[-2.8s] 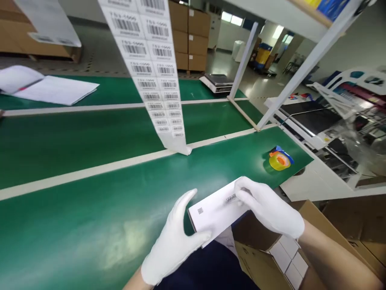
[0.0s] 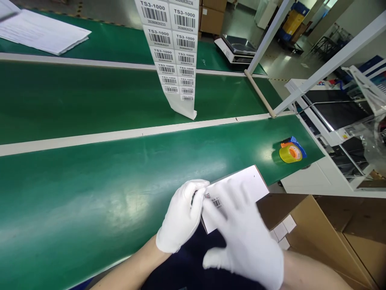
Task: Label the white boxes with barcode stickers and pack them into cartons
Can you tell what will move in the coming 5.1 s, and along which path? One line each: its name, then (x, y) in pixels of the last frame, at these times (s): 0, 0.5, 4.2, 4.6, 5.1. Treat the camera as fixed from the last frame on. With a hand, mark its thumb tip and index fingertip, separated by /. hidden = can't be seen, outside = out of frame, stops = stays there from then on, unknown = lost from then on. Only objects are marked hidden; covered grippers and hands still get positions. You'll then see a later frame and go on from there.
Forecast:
long strip of barcode labels: (175, 48) (175, 48) (175, 48) outside hidden
barcode sticker: (188, 97) (188, 97) (188, 97) (201, 113) (211, 164)
left hand: (201, 189)/(207, 189) (222, 195)/(213, 186) (158, 62)/(113, 28) (189, 106)/(186, 88) (189, 160)/(134, 95)
right hand: (203, 238)/(209, 193) (218, 274)/(239, 272) (241, 181)/(237, 175) (210, 182)/(209, 186) (217, 148)/(214, 147)

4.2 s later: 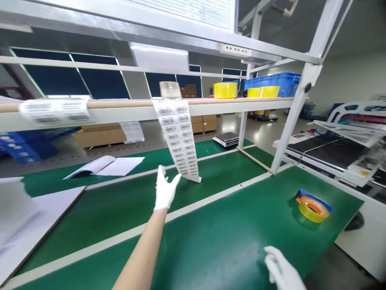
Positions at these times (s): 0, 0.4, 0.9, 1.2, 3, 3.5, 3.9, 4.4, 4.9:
white box: hidden hidden hidden hidden hidden hidden outside (240, 287) outside
long strip of barcode labels: (180, 139) (185, 154) (184, 183) (180, 186) (145, 186) stops
barcode sticker: (194, 172) (206, 197) (210, 226) (211, 223) hidden hidden hidden (251, 233) outside
barcode sticker: hidden hidden (189, 221) (189, 223) (187, 196) stops
barcode sticker: hidden hidden (208, 212) (208, 212) (198, 191) stops
left hand: (180, 174)/(162, 166) (197, 193)/(195, 181) (198, 235)/(169, 199) (198, 233)/(196, 211) (176, 253)/(169, 240) (169, 262)/(163, 245) outside (210, 288)/(202, 260) outside/(220, 263)
right hand: (266, 260)/(261, 253) (229, 267)/(230, 275) (217, 221)/(216, 221) (222, 221)/(212, 216) unknown

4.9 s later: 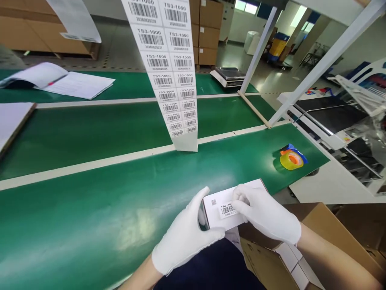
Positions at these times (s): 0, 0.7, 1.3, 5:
white box: (235, 205) (239, 213) (242, 215) (328, 275)
left hand: (218, 231)/(205, 189) (213, 227)/(201, 179) (219, 237)/(211, 193) (225, 183)/(222, 181)
right hand: (238, 202)/(240, 208) (234, 201)/(235, 207) (234, 204)/(235, 212) (325, 245)/(332, 245)

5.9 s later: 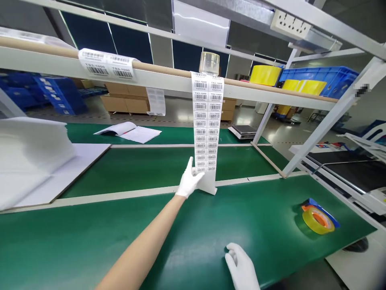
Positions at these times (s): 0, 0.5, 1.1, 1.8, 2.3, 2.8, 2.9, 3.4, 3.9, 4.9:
white box: hidden hidden hidden outside (110, 230) (218, 259) (238, 269) (250, 270) (251, 271) (254, 274)
long strip of barcode labels: (206, 133) (209, 144) (211, 143) (211, 124) stops
barcode sticker: hidden (208, 187) (209, 187) (224, 229) (232, 253) (255, 224) (257, 232) (239, 274) (237, 277) (237, 277)
barcode sticker: (210, 168) (223, 185) (217, 174) (211, 164) stops
left hand: (204, 172)/(191, 157) (210, 191)/(210, 179) (212, 193)/(213, 184) (203, 208)/(196, 184) (90, 200)/(83, 197) (198, 241)/(193, 236) (217, 254)/(210, 246) outside/(223, 250) stops
right hand: (227, 254)/(225, 249) (235, 210)/(232, 202) (223, 188)/(218, 185) (230, 232)/(226, 235) (240, 245)/(231, 247) (260, 225)/(264, 232) (265, 231)/(268, 237) (251, 266)/(253, 276) (249, 269)/(250, 277) (248, 272)/(251, 279)

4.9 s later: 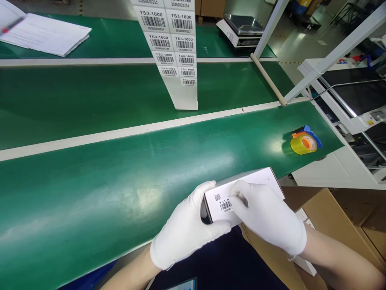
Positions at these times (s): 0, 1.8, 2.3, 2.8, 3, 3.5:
white box: (243, 199) (348, 279) (309, 267) (324, 253) hidden hidden
long strip of barcode labels: (172, 40) (172, 40) (172, 40) (172, 40) (172, 40) outside
barcode sticker: (189, 82) hidden hidden hidden hidden (206, 123)
right hand: (238, 200)/(242, 207) outside/(367, 264) (298, 257)/(304, 251) (323, 217)/(318, 219) (285, 188)/(279, 186) (227, 160)/(229, 168)

